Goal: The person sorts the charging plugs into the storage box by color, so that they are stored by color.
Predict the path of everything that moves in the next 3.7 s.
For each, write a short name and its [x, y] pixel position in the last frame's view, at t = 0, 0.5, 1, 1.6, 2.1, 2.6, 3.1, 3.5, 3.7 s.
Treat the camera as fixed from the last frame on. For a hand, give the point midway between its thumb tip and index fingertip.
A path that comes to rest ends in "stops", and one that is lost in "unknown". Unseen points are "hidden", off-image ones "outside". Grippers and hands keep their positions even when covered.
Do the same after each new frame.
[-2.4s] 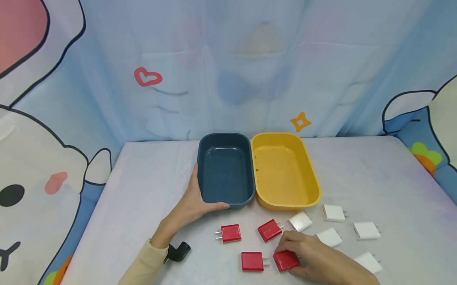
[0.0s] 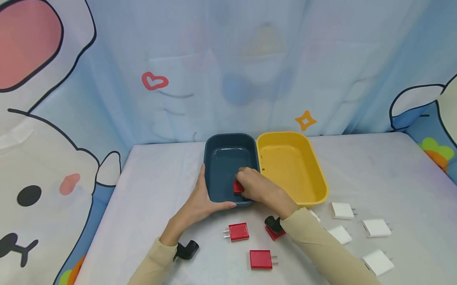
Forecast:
red charging plug: [275, 231] [275, 231] [275, 231] [275, 231] [278, 230] [278, 233] [279, 240] [279, 226] [269, 205]
right hand: [252, 187] [252, 186] [277, 211] [289, 231] [285, 234] [285, 237] [287, 242] [286, 231] [277, 209]

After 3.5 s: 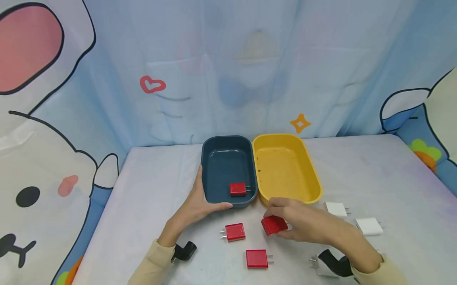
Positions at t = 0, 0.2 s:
red charging plug: [274, 225] [264, 204]
right hand: [281, 229] [272, 209]

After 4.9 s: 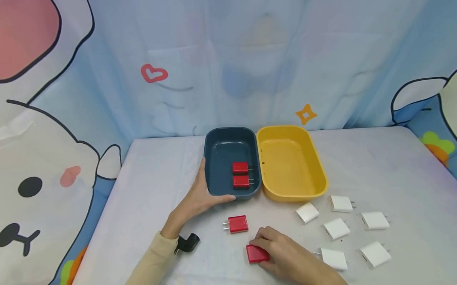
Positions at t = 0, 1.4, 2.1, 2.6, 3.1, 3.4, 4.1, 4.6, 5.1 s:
red charging plug: [258, 253] [225, 167] [220, 179] stops
right hand: [266, 255] [235, 169] [230, 180] [229, 181] [232, 177] [237, 185] [249, 223] stops

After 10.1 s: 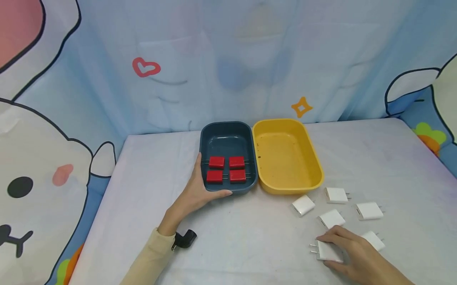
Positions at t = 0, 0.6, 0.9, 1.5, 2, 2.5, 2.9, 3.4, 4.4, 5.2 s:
white charging plug: [330, 251] [321, 226] [310, 190] [278, 170] [272, 171] stops
right hand: [328, 250] [322, 225] [313, 190] [282, 171] [277, 171] [286, 167] [306, 196] [310, 210] [308, 216] [313, 207]

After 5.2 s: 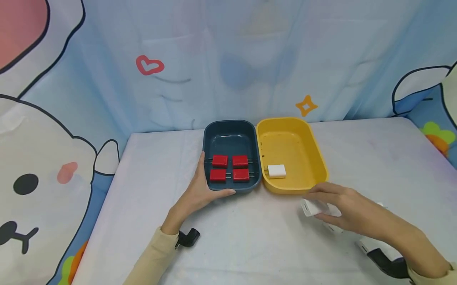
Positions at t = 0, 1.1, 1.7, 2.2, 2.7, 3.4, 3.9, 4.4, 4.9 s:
white charging plug: [313, 207] [299, 171] stops
white charging plug: [334, 228] [334, 228] [334, 228] [334, 228] [334, 228] [333, 226] [335, 213] [320, 169] [300, 151]
right hand: [318, 207] [303, 173] [307, 171] [331, 219] [341, 228] [338, 230] [339, 219] [323, 174] [304, 153]

